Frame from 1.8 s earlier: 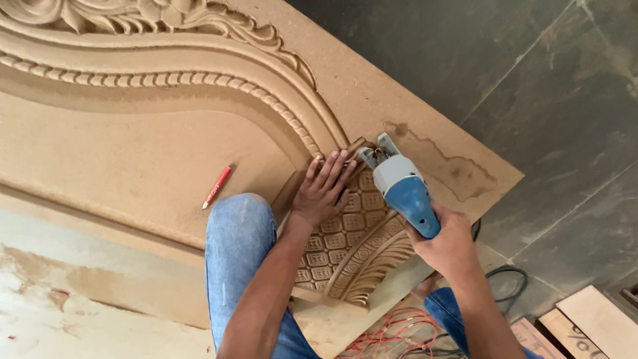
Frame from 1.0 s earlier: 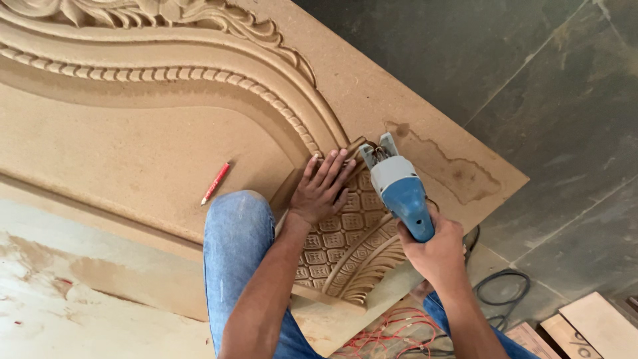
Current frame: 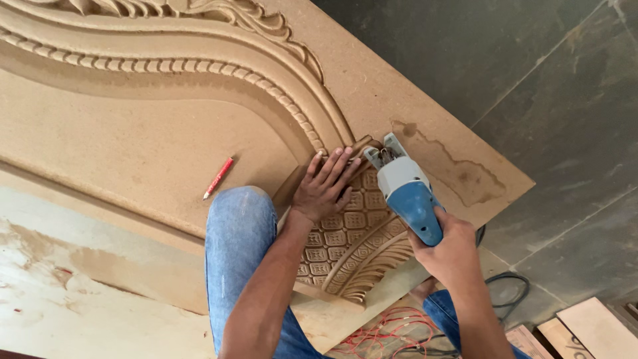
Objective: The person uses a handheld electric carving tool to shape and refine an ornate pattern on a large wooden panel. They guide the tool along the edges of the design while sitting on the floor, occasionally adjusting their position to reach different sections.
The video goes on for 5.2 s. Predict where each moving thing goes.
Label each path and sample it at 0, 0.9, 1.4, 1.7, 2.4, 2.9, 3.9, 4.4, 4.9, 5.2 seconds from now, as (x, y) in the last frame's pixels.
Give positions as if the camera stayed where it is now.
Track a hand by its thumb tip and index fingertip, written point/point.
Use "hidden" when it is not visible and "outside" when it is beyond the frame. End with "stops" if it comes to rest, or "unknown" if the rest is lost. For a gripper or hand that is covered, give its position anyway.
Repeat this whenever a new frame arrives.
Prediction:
right hand: (410, 230)/(421, 217) (397, 224)/(409, 218) (394, 223)/(406, 219) (395, 224)/(405, 216) (392, 219)/(404, 216) (395, 221)/(408, 218) (395, 218)/(407, 211) (406, 218)/(419, 206) (410, 214)/(421, 200) (406, 218)/(418, 206)

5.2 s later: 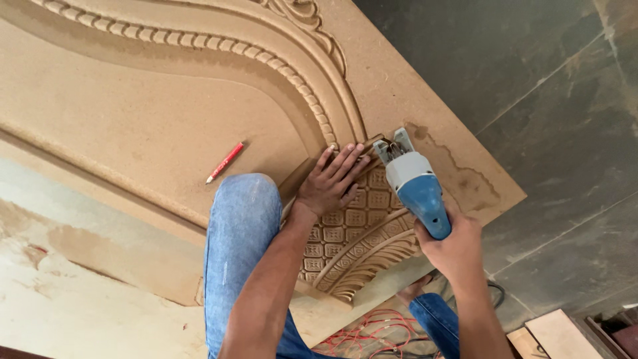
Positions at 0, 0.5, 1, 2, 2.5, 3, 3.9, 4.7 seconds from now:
blue and gray electric jigsaw: (414, 183) (411, 182) (412, 179) (413, 178) (410, 178) (413, 173) (413, 168) (414, 163)
right hand: (417, 220)/(430, 209) (414, 218)/(425, 209) (418, 215)/(430, 202) (419, 215)/(429, 197) (415, 213)/(425, 198) (426, 210)/(435, 195) (431, 203)/(439, 188) (438, 198)/(448, 185)

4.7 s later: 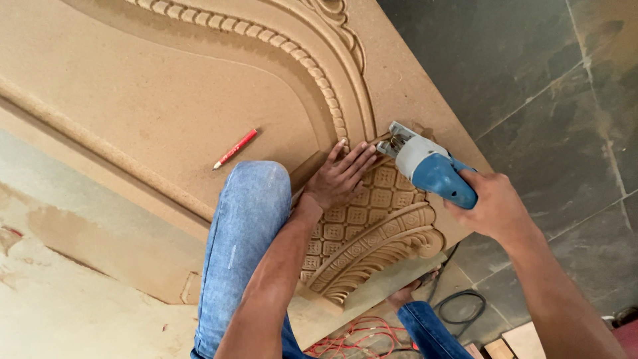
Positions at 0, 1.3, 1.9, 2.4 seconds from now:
right hand: (448, 198)/(458, 187) (446, 198)/(450, 180) (442, 205)/(447, 183) (437, 210)/(444, 191)

